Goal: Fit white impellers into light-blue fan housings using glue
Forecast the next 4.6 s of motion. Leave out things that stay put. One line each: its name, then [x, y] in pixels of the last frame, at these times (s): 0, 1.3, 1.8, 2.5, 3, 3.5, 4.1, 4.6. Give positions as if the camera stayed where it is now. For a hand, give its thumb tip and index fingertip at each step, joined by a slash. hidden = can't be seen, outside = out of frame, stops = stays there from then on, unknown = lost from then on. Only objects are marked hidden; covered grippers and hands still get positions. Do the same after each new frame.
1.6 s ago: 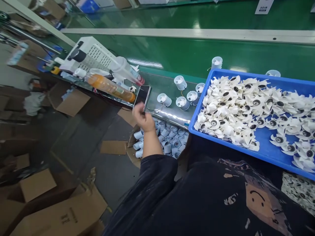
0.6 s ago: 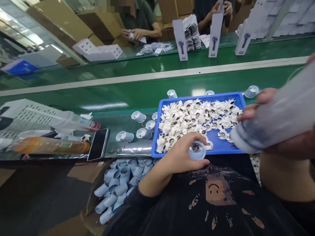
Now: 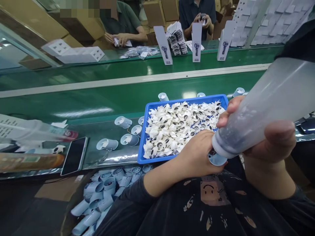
light-blue fan housing: [217, 158] [163, 132] [162, 134] [170, 133] [184, 146] [182, 150] [183, 152] [181, 151]
white impeller: hidden hidden hidden [199, 131] hidden hidden hidden [185, 150]
left hand: [225, 159]/[224, 150] [174, 133]/[163, 125] [174, 134]/[162, 126] [179, 139]/[170, 126] [189, 148]/[187, 135] [185, 150]/[186, 138] [188, 154]/[189, 140] [185, 153]/[185, 138]

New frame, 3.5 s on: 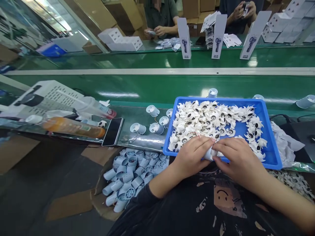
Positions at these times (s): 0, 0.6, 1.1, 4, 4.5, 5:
light-blue fan housing: hidden hidden hidden hidden [153, 164] [244, 168]

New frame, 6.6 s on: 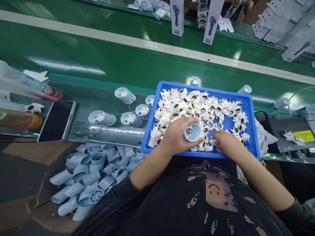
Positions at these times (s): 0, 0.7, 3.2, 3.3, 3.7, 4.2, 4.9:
translucent glue dispenser bottle: [306, 139] [306, 139] outside outside outside outside hidden
light-blue fan housing: [192, 132] [207, 144] hidden hidden hidden hidden hidden
light-blue fan housing: hidden hidden [227, 161] [233, 165] [238, 168] [185, 122] [191, 126]
left hand: [206, 138]/[199, 123] [208, 149]/[212, 135] [238, 172]/[242, 153] [244, 170]/[244, 157] [251, 179]/[249, 162] [196, 127]/[190, 111] [200, 132]/[197, 118]

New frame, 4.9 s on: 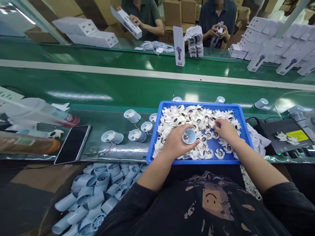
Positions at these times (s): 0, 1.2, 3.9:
light-blue fan housing: [189, 136] [196, 153] hidden
white impeller: [217, 124] [197, 153] hidden
left hand: [198, 140]/[193, 128] [202, 152]/[202, 145] [195, 167]/[201, 148]
right hand: [214, 126]/[215, 123] [199, 153]/[197, 150] outside/[302, 87]

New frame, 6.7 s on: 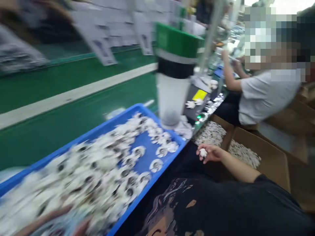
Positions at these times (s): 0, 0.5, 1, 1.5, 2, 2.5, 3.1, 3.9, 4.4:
light-blue fan housing: hidden hidden [59, 227] [68, 233] outside outside [86, 229] [115, 211] [125, 204]
white impeller: hidden hidden hidden hidden hidden [156, 159] [152, 162] [130, 184] hidden

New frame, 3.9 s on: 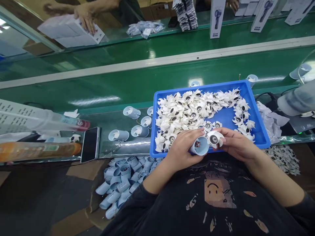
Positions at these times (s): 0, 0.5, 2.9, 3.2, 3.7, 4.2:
translucent glue dispenser bottle: [298, 100] hidden outside outside outside outside
light-blue fan housing: hidden hidden [233, 151] [243, 154] [237, 152] [186, 118]
left hand: [205, 151]/[206, 135] [211, 146]/[211, 137] [245, 162]/[246, 141] [258, 165]/[254, 148] [245, 164]/[246, 133] [199, 124]/[189, 109]
right hand: [219, 140]/[212, 135] [206, 146]/[206, 146] unknown

